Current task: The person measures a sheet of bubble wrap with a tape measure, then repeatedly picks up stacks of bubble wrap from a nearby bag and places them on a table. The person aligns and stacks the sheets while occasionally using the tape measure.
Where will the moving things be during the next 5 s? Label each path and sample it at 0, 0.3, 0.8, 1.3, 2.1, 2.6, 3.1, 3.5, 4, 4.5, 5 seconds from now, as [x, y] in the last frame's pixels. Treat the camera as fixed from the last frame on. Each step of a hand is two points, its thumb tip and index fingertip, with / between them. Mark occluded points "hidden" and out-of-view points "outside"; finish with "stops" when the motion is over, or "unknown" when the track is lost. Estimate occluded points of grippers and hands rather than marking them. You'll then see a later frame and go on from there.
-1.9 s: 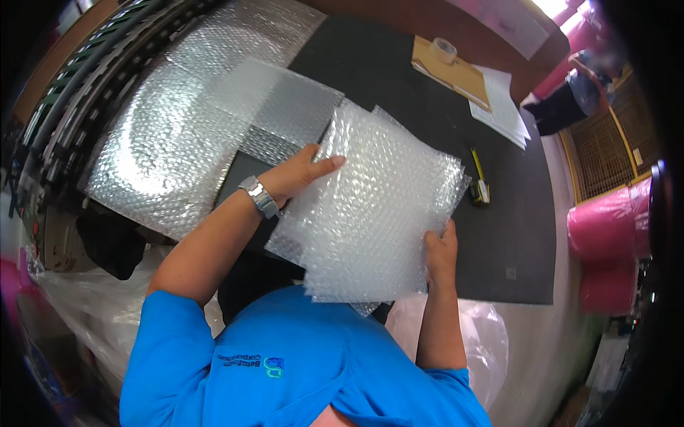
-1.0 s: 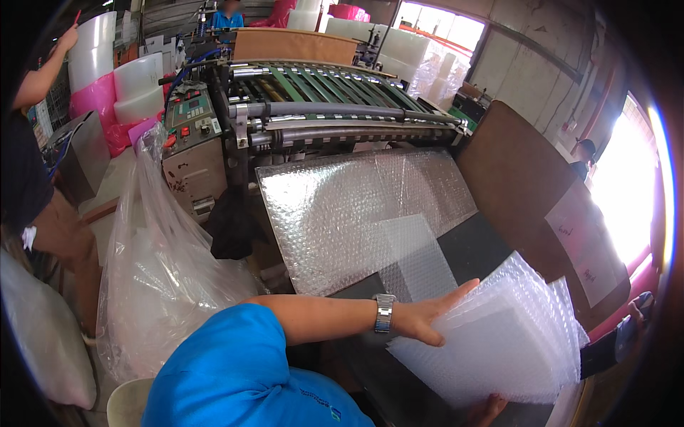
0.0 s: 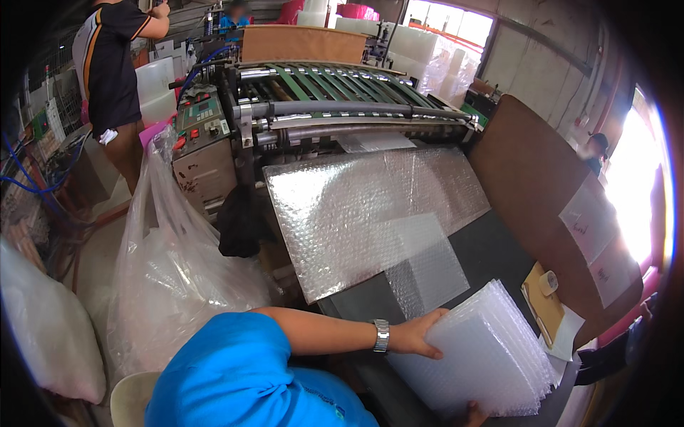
stack of clear bubble wrap sheets: [481, 355] [490, 357] [483, 354] [518, 362] [577, 365] [483, 351] [439, 325] [485, 298] [465, 309] [470, 311] [453, 277]
pair of clear bubble wrap sheets: [422, 265] [422, 265] [422, 265] [429, 282] [417, 298] [392, 296] hidden hidden hidden hidden hidden
left hand: [439, 359]/[453, 315] [450, 360]/[470, 307] [447, 353]/[469, 312] [420, 336]/[434, 319] [432, 285]/[446, 276] [424, 282]/[430, 250] [438, 286]/[440, 272] [404, 298]/[427, 272] [394, 308]/[414, 287] [404, 314]/[414, 291] [385, 284]/[393, 260]
right hand: [467, 399]/[482, 391] [469, 397]/[481, 391] [470, 403]/[477, 399] [478, 376]/[483, 367] [553, 410]/[549, 390] [481, 390]/[468, 375] [454, 360]/[453, 358] [480, 367]/[498, 342] [476, 367]/[496, 340] [463, 358]/[485, 338] [564, 343]/[571, 321]

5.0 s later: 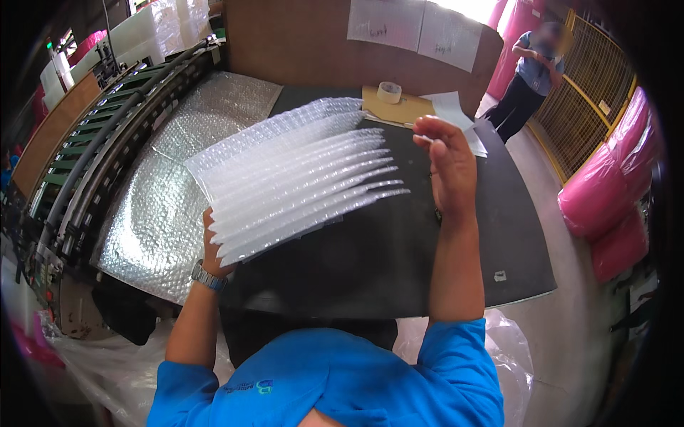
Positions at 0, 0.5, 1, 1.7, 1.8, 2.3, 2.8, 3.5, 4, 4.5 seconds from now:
stack of clear bubble wrap sheets: [294, 176] [291, 180] [230, 110] [202, 121] [203, 123] [204, 124] [207, 117] [205, 122] [207, 115] [207, 120]
left hand: [248, 236]/[235, 214] [248, 240]/[244, 226] [173, 168]/[152, 145] [154, 180]/[129, 161] [154, 181]/[128, 162] [161, 185]/[129, 165] [153, 184]/[142, 166] [161, 196]/[155, 183] [162, 196]/[158, 184] [167, 191]/[165, 180]
right hand: [436, 145]/[428, 119] [385, 166]/[372, 159] [398, 100]/[385, 91] [331, 84]/[324, 80] [330, 87]/[325, 83] [307, 86]/[303, 78] [330, 66]/[327, 69] [368, 59]/[360, 67] [362, 68]/[363, 72] [381, 87]/[369, 98]

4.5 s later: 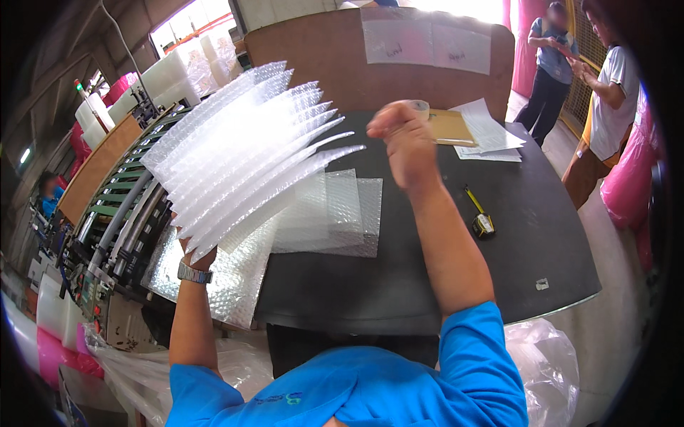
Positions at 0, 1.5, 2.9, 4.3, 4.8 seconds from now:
stack of clear bubble wrap sheets: [244, 158] [262, 188] [305, 203] [348, 309] [296, 254]
single clear bubble wrap sheet: hidden hidden hidden [156, 399] [176, 405]
left hand: [212, 222]/[210, 213] [239, 244]/[230, 229] [284, 257]/[278, 246] [330, 286]/[315, 265] [318, 311]/[306, 287]
right hand: [387, 112]/[380, 124] [315, 154]/[316, 131] [306, 153]/[315, 141] [132, 374]/[125, 368] [204, 410]/[180, 401]

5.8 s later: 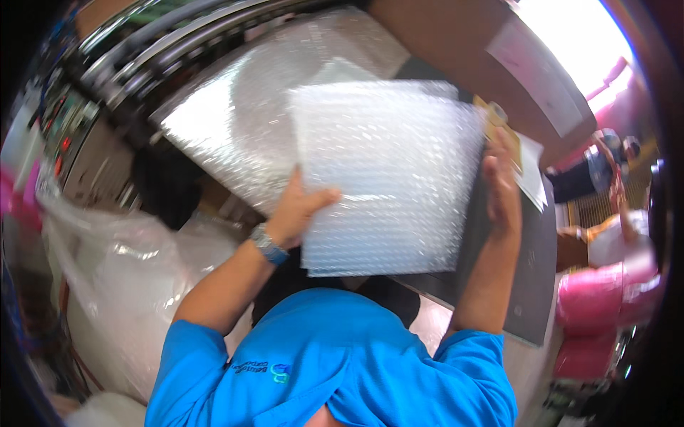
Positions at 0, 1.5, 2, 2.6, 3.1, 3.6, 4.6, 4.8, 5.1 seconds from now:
stack of clear bubble wrap sheets: [385, 179] [403, 41] [402, 63] [456, 105] [422, 103] [424, 87] [438, 85] [417, 100] [413, 116]
left hand: [340, 195]/[328, 158] [346, 87]/[330, 56] [340, 105]/[327, 64] [363, 117]/[362, 78] [372, 123]/[370, 83] [359, 117]/[351, 80] [353, 116]/[344, 73] [336, 121]/[326, 84] [332, 131]/[318, 94]
right hand: [490, 157]/[490, 134] [432, 181]/[443, 160] [512, 111]/[506, 102] [539, 105]/[531, 100] [538, 48]/[524, 45] [576, 119]/[571, 119] [505, 126]/[501, 121] [490, 137]/[489, 129] [483, 149]/[481, 141]

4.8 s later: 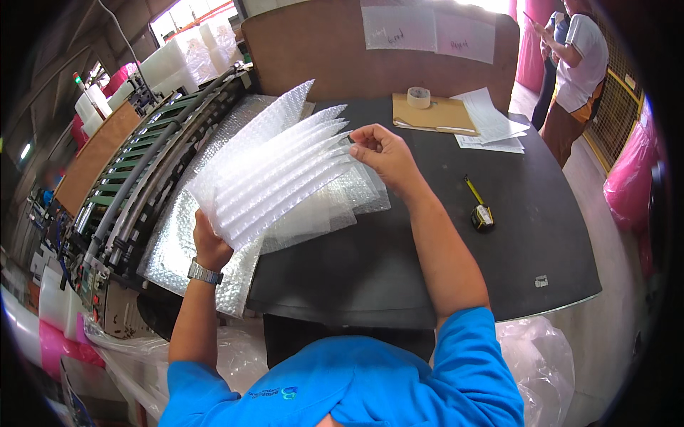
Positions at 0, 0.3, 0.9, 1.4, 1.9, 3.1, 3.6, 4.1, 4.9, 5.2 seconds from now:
stack of clear bubble wrap sheets: [273, 171] [285, 183] [235, 148] [241, 146] [248, 150] [283, 202] [279, 193] [287, 180] [400, 224] [587, 310]
left hand: [238, 223]/[216, 201] [244, 230]/[220, 210] [210, 188]/[227, 178] [214, 188]/[229, 181] [216, 192]/[235, 181] [246, 262]/[243, 252] [258, 258]/[253, 249] [254, 241]/[248, 228] [316, 240]/[326, 217] [357, 245]/[366, 226]
right hand: [353, 149]/[354, 140] [362, 162]/[362, 154] [360, 196]/[359, 189] [348, 210]/[346, 205] unknown

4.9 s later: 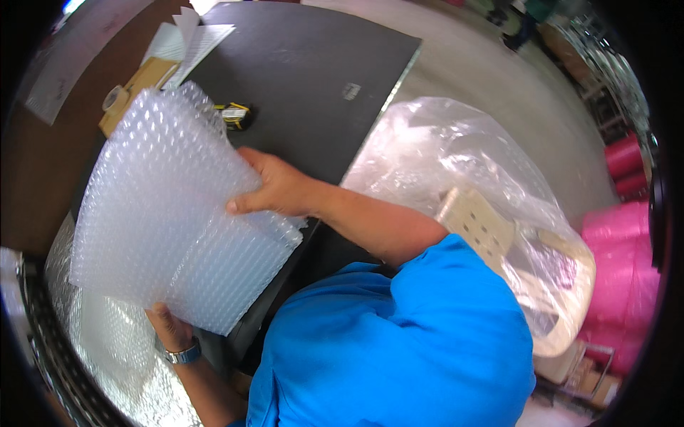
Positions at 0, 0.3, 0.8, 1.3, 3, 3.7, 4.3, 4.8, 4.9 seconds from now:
stack of clear bubble wrap sheets: [176, 213] [433, 71] [489, 239] hidden hidden hidden hidden hidden hidden
stack of clear bubble wrap sheets: [112, 326] [112, 326] [112, 326] [112, 326] [110, 302] [68, 307] [110, 291] [111, 303] [103, 318]
left hand: [155, 308]/[146, 274] [180, 265]/[172, 239] [187, 260]/[175, 241] [189, 267]/[179, 254] [112, 332]/[97, 349] [110, 350]/[87, 322] [161, 328]/[145, 322] [162, 330]/[143, 320] [146, 343]/[119, 336]
right hand: [232, 211]/[222, 165] [503, 90]/[492, 79] [508, 261]/[514, 264] [481, 183]/[489, 160] [115, 189]/[131, 155] [145, 231]/[118, 168] [189, 241]/[163, 190] [180, 250]/[158, 205] [171, 252]/[150, 206]

